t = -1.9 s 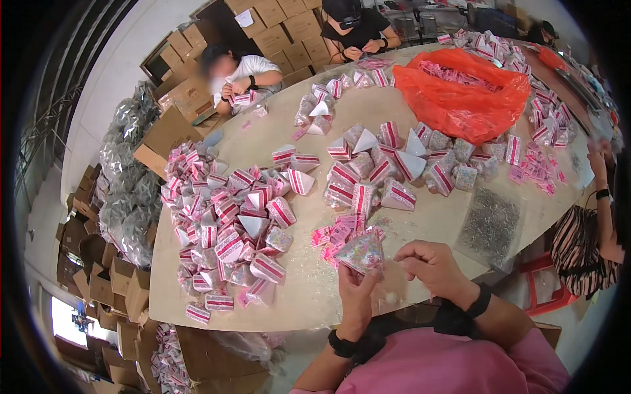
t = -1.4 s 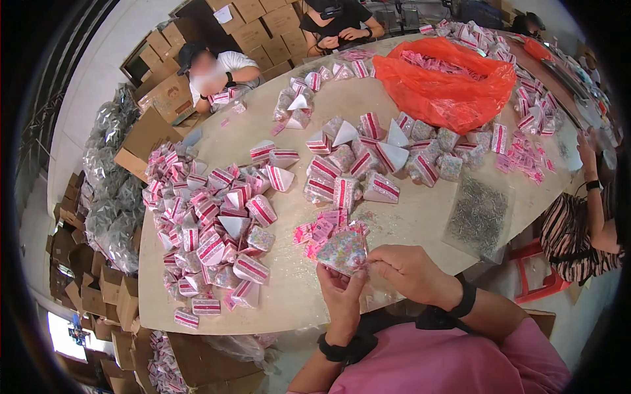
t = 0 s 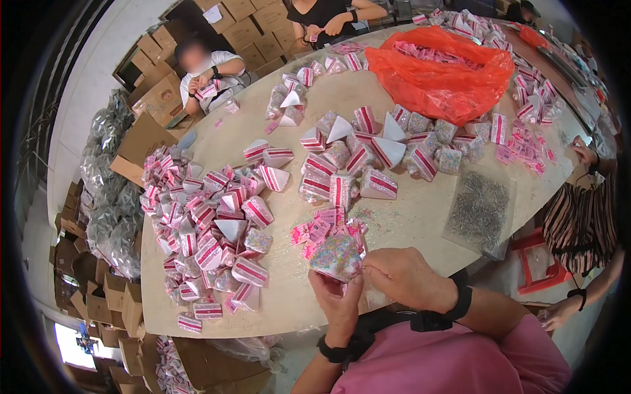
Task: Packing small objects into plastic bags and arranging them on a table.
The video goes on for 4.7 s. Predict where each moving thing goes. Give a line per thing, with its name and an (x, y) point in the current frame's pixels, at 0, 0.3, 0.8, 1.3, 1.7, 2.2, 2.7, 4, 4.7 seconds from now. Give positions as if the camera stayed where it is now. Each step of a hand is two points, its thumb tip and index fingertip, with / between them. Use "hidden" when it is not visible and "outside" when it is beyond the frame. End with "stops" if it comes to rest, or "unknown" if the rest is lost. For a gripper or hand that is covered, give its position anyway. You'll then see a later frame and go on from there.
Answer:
bagged cake-slice toy: (337, 258) (338, 257) (348, 262) (176, 213) (189, 227) stops
pink paper tag: hidden hidden hidden hidden hidden hidden hidden (347, 245) (373, 258)
left hand: (360, 275)/(327, 254) (359, 274)/(330, 256) (365, 273)/(342, 262) (192, 229)/(183, 228) (207, 243)/(190, 239) (308, 276)/(298, 264) (313, 255)/(303, 238) (351, 262)/(328, 232) (385, 276)/(366, 239)
right hand: (369, 271)/(370, 268) (370, 270)/(370, 266) (368, 264)/(363, 244) (400, 256)/(396, 255) (472, 213)/(474, 207) (472, 213)/(476, 212) (486, 202)/(490, 201) (451, 218)/(448, 216) (386, 252)/(387, 248)

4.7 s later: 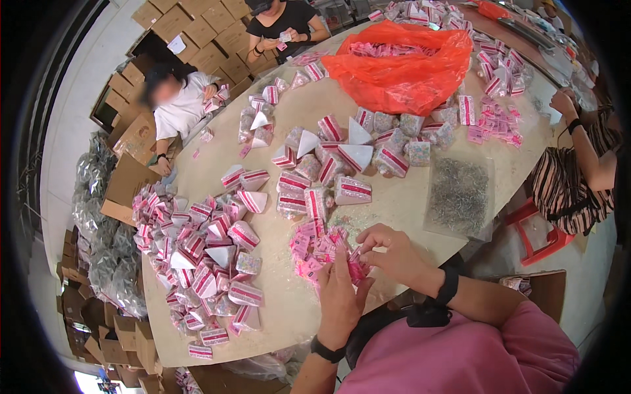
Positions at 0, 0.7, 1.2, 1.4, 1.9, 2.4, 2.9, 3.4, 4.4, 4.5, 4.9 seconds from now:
pink paper tag: (353, 264) (361, 278) (364, 276) (359, 273) (357, 274) (351, 281) (366, 289) (385, 294) (401, 297) (403, 299) hidden
left hand: (370, 279)/(342, 247) (379, 286)/(330, 258) (378, 289)/(329, 257) (379, 286)/(329, 260) (370, 279)/(331, 258) (371, 284)/(328, 265) (378, 289)/(344, 259) (364, 287)/(359, 281) (362, 298)/(357, 289) (360, 295)/(357, 293) (355, 283)/(359, 293)
right hand: (364, 256)/(365, 252) (357, 263)/(352, 262) (361, 256)/(355, 257) (360, 255)/(356, 254) (358, 257)/(353, 257) (350, 277)/(348, 278) (359, 263)/(359, 265) (358, 272)/(359, 271) (362, 286)/(364, 288) (361, 287)/(363, 290) (371, 294)/(372, 290)

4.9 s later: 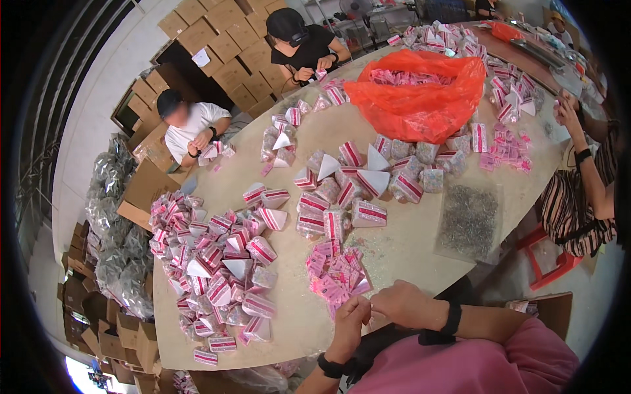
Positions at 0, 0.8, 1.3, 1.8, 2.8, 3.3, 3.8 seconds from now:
bagged cake-slice toy: (333, 225) (335, 217) (346, 261) (342, 268) stops
left hand: (366, 301)/(370, 311) (344, 228)/(319, 208) (355, 274)/(328, 254) (362, 282)/(324, 266) (365, 285)/(319, 271) (364, 285)/(323, 269) (366, 285)/(325, 269)
right hand: (380, 312)/(382, 308) (395, 292)/(400, 288) (377, 269)/(374, 264) (370, 280)/(366, 275) (374, 276)/(376, 274) (374, 276)/(375, 274) (375, 269)/(375, 273)

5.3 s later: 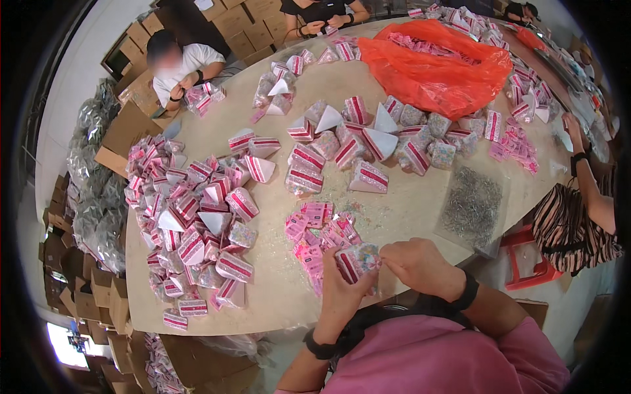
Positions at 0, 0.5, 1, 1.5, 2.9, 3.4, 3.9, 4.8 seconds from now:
bagged cake-slice toy: (357, 262) (361, 265) (371, 271) (364, 269) (357, 267) (365, 269) (368, 269) (380, 237)
pink paper tag: hidden (435, 251) (428, 291) hidden hidden hidden hidden (437, 277)
left hand: (369, 272)/(343, 249) (377, 274)/(349, 252) (381, 278)/(352, 255) (378, 276)/(345, 252) (373, 274)/(341, 254) (378, 277)/(353, 258) (378, 279)/(354, 259) (386, 250)/(359, 224)
right hand: (388, 263)/(388, 260) (393, 277)/(391, 270) (392, 269)/(391, 273) (388, 273)/(392, 268) (384, 267)/(384, 262) (401, 273)/(390, 267) (392, 265)/(393, 268) (415, 244)/(410, 240)

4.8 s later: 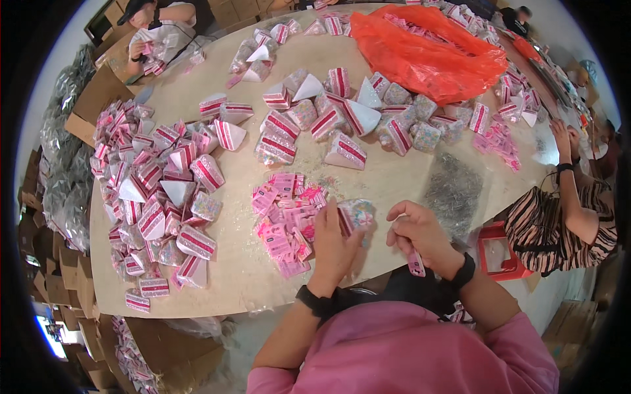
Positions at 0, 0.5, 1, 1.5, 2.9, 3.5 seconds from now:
bagged cake-slice toy: (355, 216) (357, 222) (357, 222) (353, 216) (356, 235) (358, 236)
pink paper tag: (416, 263) (415, 284) hidden hidden hidden hidden
left hand: (361, 230)/(333, 200) (381, 268)/(379, 247) (375, 267)/(373, 269) (362, 224)/(335, 199) (374, 253)/(332, 221) (372, 252)/(341, 224)
right hand: (394, 226)/(389, 221) (388, 255)/(386, 250) (384, 282)/(385, 272) (400, 257)/(396, 252) (387, 260)/(397, 248) (390, 246)/(392, 233)

